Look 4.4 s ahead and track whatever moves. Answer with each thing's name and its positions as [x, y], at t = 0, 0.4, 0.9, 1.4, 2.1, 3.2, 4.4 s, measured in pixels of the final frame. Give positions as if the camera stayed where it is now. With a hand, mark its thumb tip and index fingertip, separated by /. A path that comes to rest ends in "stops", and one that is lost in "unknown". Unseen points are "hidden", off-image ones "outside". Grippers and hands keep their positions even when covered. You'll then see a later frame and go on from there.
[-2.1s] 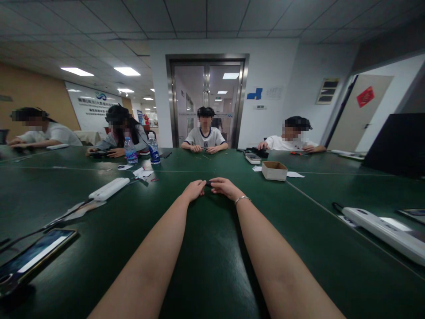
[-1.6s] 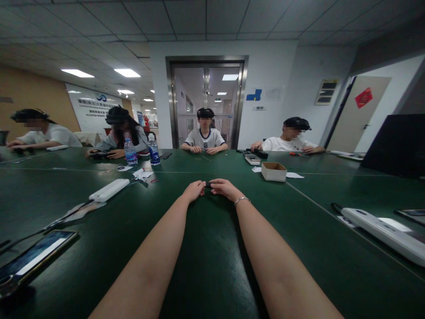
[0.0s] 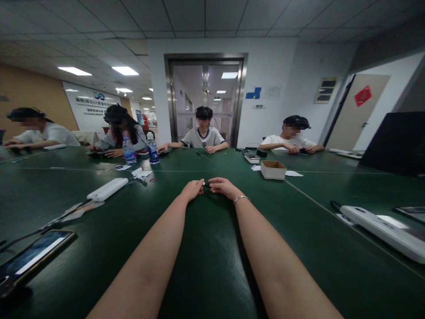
left hand: [204, 179]/[203, 190] [204, 179]/[203, 190] [204, 180]/[203, 188] [204, 180]/[204, 189] [206, 180]/[204, 188] [207, 183]/[206, 182] [207, 183]/[205, 183]

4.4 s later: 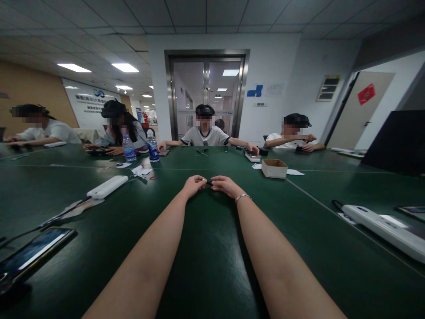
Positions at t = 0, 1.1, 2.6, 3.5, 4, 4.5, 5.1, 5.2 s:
left hand: [207, 181]/[206, 181] [205, 177]/[203, 189] [207, 182]/[206, 180] stops

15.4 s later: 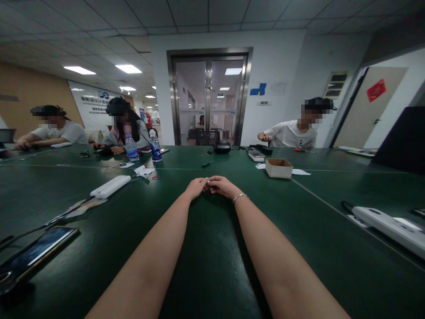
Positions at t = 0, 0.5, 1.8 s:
left hand: [209, 179]/[210, 185] [208, 180]/[209, 185] [54, 234]/[52, 233]

